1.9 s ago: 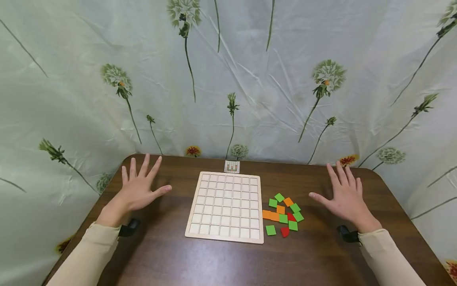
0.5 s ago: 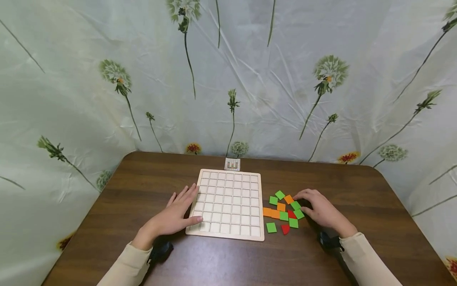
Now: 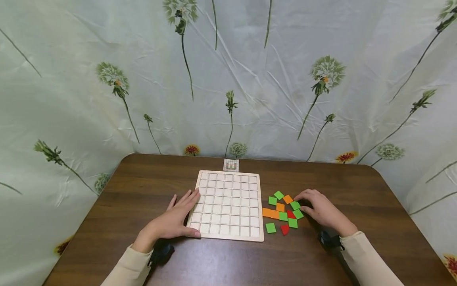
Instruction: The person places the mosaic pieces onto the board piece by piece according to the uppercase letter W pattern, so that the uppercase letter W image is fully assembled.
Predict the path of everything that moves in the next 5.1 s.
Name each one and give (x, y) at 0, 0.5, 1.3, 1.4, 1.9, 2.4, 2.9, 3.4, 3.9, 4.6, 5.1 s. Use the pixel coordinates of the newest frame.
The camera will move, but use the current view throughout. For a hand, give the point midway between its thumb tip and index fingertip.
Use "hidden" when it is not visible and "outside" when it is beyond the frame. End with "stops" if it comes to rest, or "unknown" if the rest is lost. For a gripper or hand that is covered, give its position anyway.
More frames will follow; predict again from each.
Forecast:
green square mosaic tile: (295, 205) (296, 205) (274, 195) (270, 194) (259, 194) (250, 194) (247, 193) stops
right hand: (296, 207) (297, 206) (275, 198) (272, 197) (259, 196) (250, 195) (247, 194) (246, 195) (244, 195) (268, 190) (285, 194)

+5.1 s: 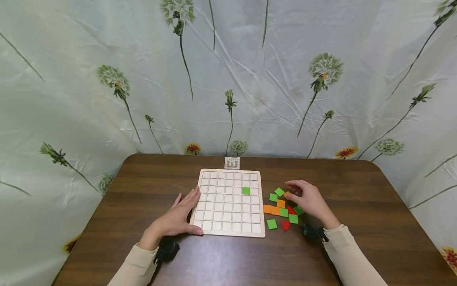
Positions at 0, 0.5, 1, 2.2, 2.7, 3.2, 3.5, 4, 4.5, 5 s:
orange square mosaic tile: (287, 195) (287, 195) (289, 195) (289, 195) (286, 192) (276, 193) (270, 193) (260, 195) (254, 198) (249, 200)
right hand: (285, 191) (289, 195) (289, 196) (290, 197) (287, 195) (277, 196) (270, 197) (260, 197) (254, 200) (249, 202)

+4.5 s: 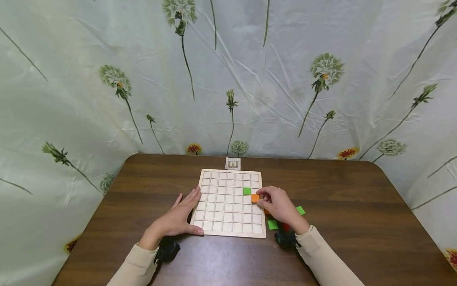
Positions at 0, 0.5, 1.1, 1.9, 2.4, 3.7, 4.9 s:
right hand: (255, 200) (250, 202) (247, 202) (247, 202) (247, 202) (270, 197) (280, 192)

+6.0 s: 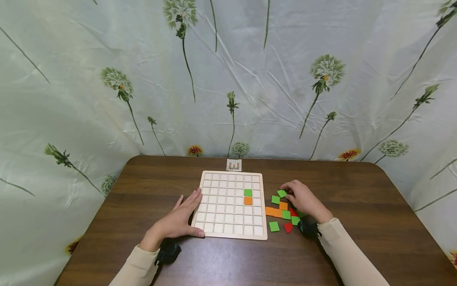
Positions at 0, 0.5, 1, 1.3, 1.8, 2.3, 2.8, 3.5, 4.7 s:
green square mosaic tile: (282, 193) (281, 193) (280, 191) (277, 191) (270, 193) (264, 195) (258, 199) (253, 205) (248, 210)
right hand: (282, 194) (282, 194) (280, 193) (277, 193) (270, 195) (264, 197) (258, 201) (252, 207) (248, 212)

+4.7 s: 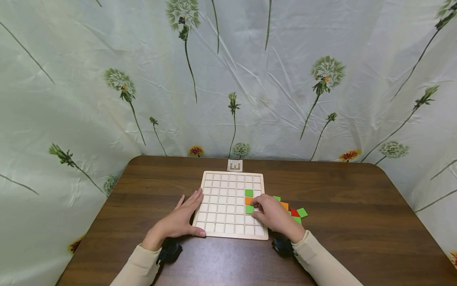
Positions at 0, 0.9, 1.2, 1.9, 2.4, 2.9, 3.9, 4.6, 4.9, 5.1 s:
right hand: (250, 212) (250, 211) (257, 210) (285, 214) (292, 216) (292, 213) (291, 209) (290, 209) stops

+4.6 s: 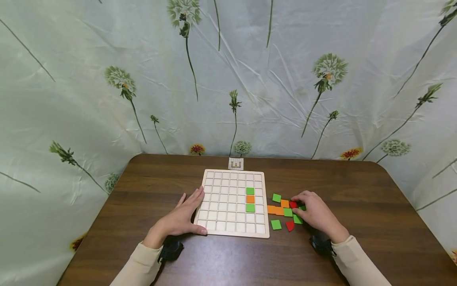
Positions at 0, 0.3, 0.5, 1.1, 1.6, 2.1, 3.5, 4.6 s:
red quarter-circle mosaic tile: (293, 205) (294, 203) (291, 204) (273, 208) (263, 211) (256, 214) (250, 216) (250, 216)
right hand: (291, 207) (292, 206) (289, 207) (271, 211) (260, 215) (253, 218) (250, 218) (276, 212)

